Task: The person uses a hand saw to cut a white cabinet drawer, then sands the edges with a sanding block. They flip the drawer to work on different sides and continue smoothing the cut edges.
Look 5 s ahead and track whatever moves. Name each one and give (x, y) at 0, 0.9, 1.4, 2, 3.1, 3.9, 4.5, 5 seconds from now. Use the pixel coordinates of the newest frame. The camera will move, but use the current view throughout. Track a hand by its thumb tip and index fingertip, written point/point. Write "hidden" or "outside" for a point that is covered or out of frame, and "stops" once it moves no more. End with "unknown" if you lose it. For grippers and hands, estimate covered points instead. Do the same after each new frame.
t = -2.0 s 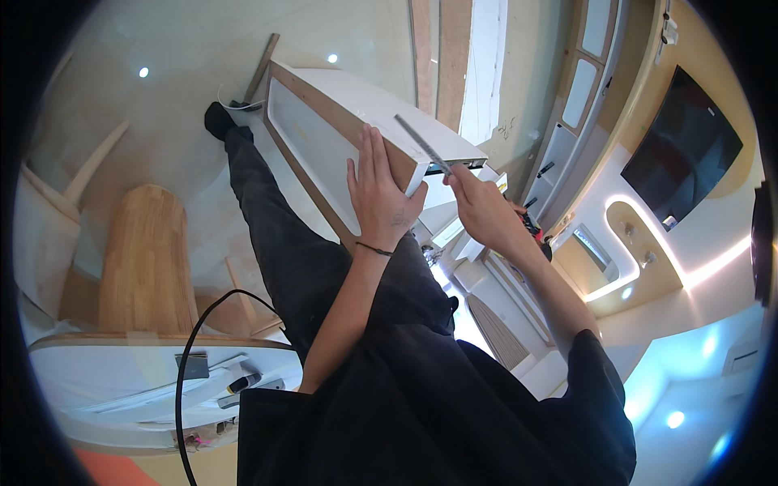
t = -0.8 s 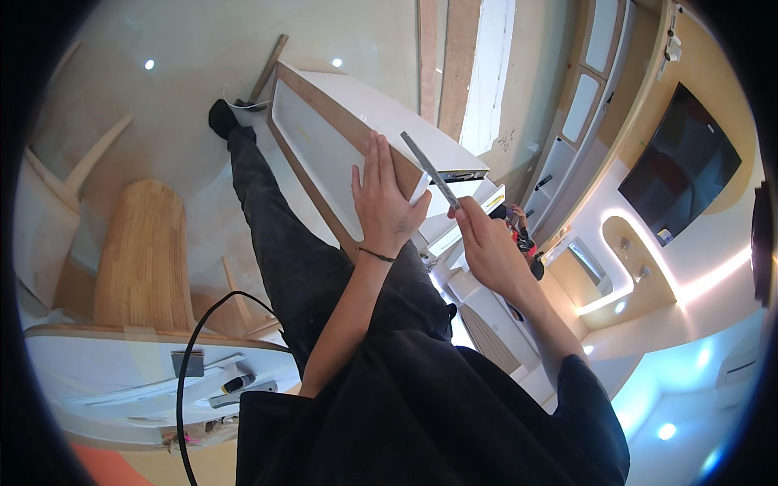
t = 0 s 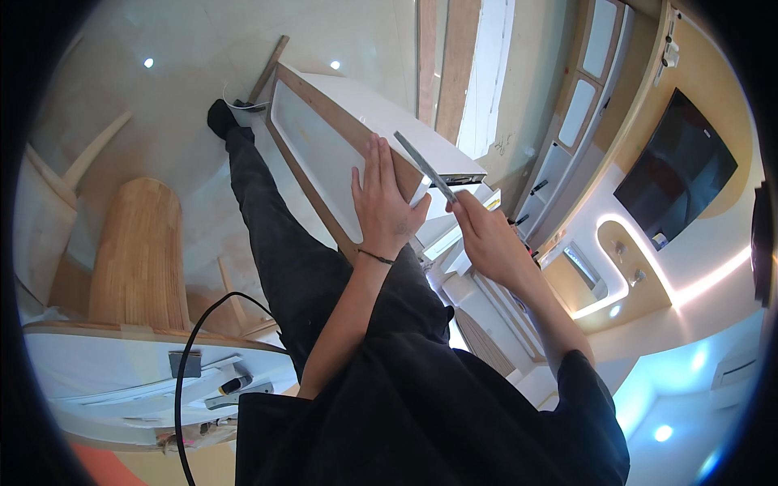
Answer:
metal hand file with black and yellow handle: (429, 171) (438, 184) (434, 161) (435, 161) (431, 192) (443, 178) (416, 181) (415, 180)
white cabinet drawer with black slide rail: (373, 143) (373, 143) (373, 143) (375, 145) (401, 154) (424, 166) stops
left hand: (421, 191)/(380, 138) (416, 180)/(387, 139) (421, 180)/(386, 140) (414, 175)/(386, 137) (404, 168)/(390, 138) (396, 152)/(381, 135) (373, 135)/(368, 126) (375, 139)/(367, 130)
right hand: (458, 207)/(457, 212) (464, 219)/(466, 223) (457, 193)/(456, 198) (459, 186)/(458, 191) (443, 235)/(444, 230) (452, 234)/(455, 200) (415, 261)/(429, 210) (417, 265)/(429, 210)

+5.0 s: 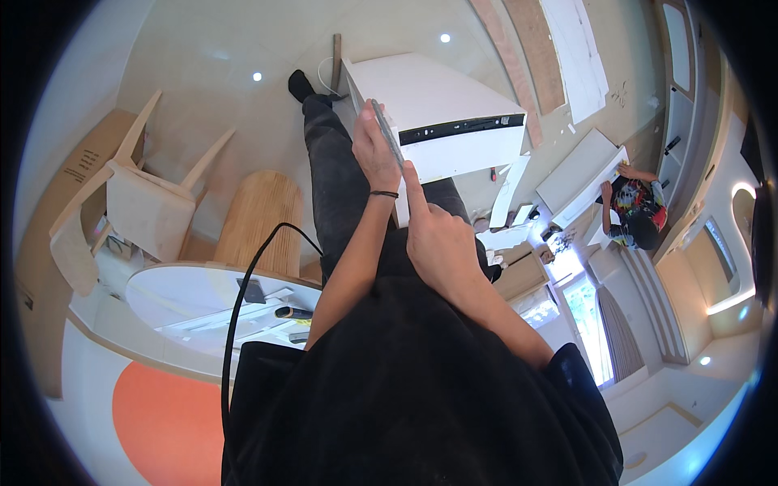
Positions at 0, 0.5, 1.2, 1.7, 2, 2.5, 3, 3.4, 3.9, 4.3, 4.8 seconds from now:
metal hand file with black and yellow handle: (391, 139) (388, 138) (399, 125) (390, 137) (391, 130) (387, 135) (393, 132) (389, 133) (388, 121) (386, 129) (390, 129)
right hand: (413, 219)/(414, 163) (421, 223)/(416, 167) (421, 200)/(423, 146) (416, 205)/(416, 153) (415, 196)/(413, 144) (419, 206)/(415, 157) (425, 193)/(417, 147) (427, 189)/(416, 144) (424, 168)/(414, 127) (425, 183)/(414, 141) (426, 178)/(415, 137)

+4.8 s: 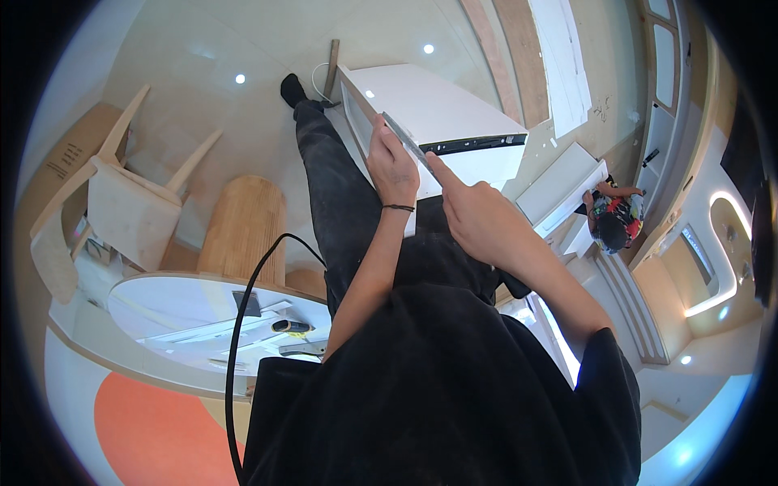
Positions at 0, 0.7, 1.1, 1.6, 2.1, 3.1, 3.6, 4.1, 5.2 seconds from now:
metal hand file with black and yellow handle: (410, 143) (406, 136) (427, 120) (426, 120) (422, 153) (414, 142) (407, 134) (412, 150) (423, 152)
white cabinet drawer with black slide rail: (432, 126) (433, 126) (437, 127) (451, 133) (462, 133) (452, 132) (443, 127) (440, 125) (424, 125)
left hand: (384, 127)/(382, 117) (382, 127)/(382, 118) (380, 126)/(383, 118) (385, 130)/(381, 114) (371, 126)/(376, 119) (395, 147)/(389, 122) stops
right hand: (444, 193)/(432, 152) (445, 193)/(434, 152) (450, 173)/(444, 134) (441, 163)/(440, 130) (435, 203)/(431, 171) (439, 205)/(438, 160) (435, 197)/(433, 150) (442, 202)/(435, 162) (451, 197)/(445, 160)

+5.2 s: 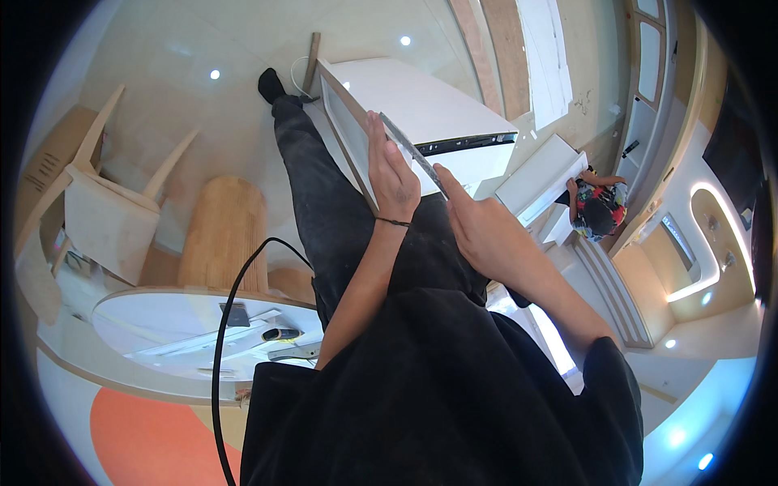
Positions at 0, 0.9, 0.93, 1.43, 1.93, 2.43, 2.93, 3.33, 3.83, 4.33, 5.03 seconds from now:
metal hand file with black and yellow handle: (416, 153) (400, 136) (405, 131) (454, 119) (463, 127) (400, 155) (410, 167) (433, 133) (422, 157) (418, 153) (430, 165)
white cabinet drawer with black slide rail: (416, 124) (415, 126) (415, 128) (429, 122) (441, 119) (421, 115) (397, 111) (386, 115) stops
left hand: (388, 143)/(377, 115) (362, 130)/(378, 119) (363, 130)/(378, 117) (379, 142)/(372, 122) (400, 163)/(397, 141) (409, 155)/(373, 111) (419, 153)/(377, 109) (427, 150)/(374, 108) stops
right hand: (446, 200)/(438, 161) (440, 182)/(431, 148) (440, 175)/(432, 143) (469, 162)/(473, 145) (460, 168)/(474, 144) (442, 206)/(438, 161) (447, 228)/(432, 172) (454, 192)/(449, 155) (450, 209)/(447, 176) (453, 206)/(450, 177) (460, 212)/(458, 185)

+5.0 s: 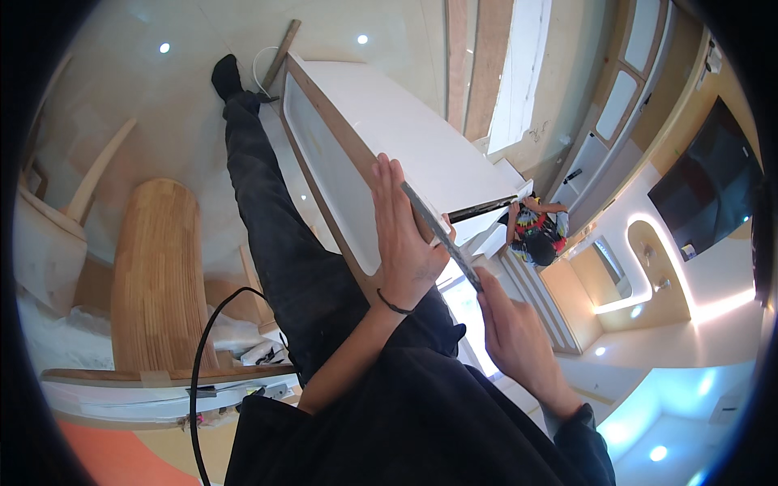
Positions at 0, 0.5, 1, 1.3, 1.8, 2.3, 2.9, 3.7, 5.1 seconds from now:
metal hand file with black and yellow handle: (445, 238) (450, 244) (450, 218) (446, 234) (449, 243) (461, 219) (456, 212) (466, 182) (481, 227)
white cabinet drawer with black slide rail: (391, 168) (391, 167) (391, 166) (389, 167) (387, 167) (386, 169) (411, 179) (448, 195) (439, 201)
right hand: (477, 297)/(474, 266) (481, 311)/(481, 271) (480, 275)/(477, 248) (481, 300)/(478, 269) (480, 309)/(478, 276) (483, 289)/(484, 260) (475, 277)/(478, 246) (471, 231)/(478, 214) (469, 238)/(467, 222)

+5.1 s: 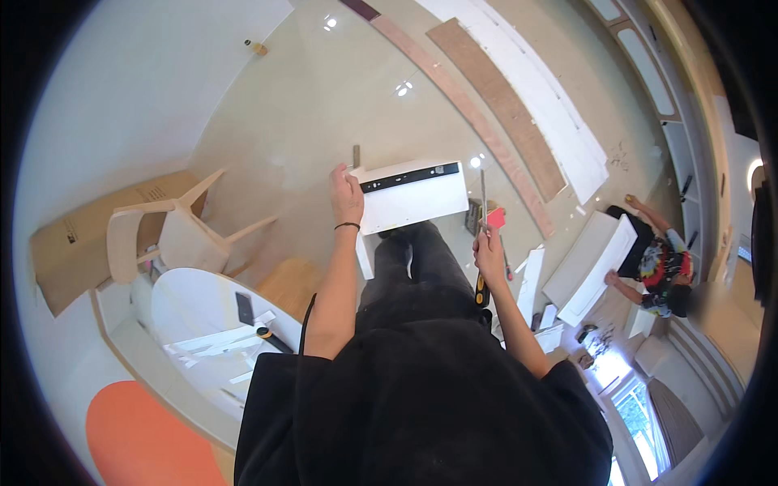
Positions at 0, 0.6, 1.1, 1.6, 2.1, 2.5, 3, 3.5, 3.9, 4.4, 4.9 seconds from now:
metal hand file with black and yellow handle: (484, 219) (517, 179) (584, 116) (453, 41) (316, 120) (304, 203) (327, 200) (332, 205) (334, 200) (327, 188) (337, 191)
white cabinet drawer with black slide rail: (411, 197) (407, 186) (400, 184) (399, 185) (394, 204) (391, 202) (390, 186) (396, 188) (394, 189) (393, 183) (387, 184)
left hand: (348, 174)/(344, 167) (347, 174)/(334, 176) (342, 186)/(331, 193) (350, 181)/(342, 186) (349, 178)/(347, 186) (338, 190)/(339, 191) (347, 187)/(338, 215) (346, 184)/(348, 227) (349, 185)/(351, 232) (343, 184)/(335, 216) (356, 204)/(343, 229)
right hand: (471, 230)/(471, 220) (518, 191)/(514, 186) (587, 122)/(582, 122) (473, 44)/(472, 49) (328, 97)/(328, 101) (316, 166)/(309, 180) (335, 166)/(332, 175) (337, 175)/(333, 180) (342, 168)/(337, 173) stops

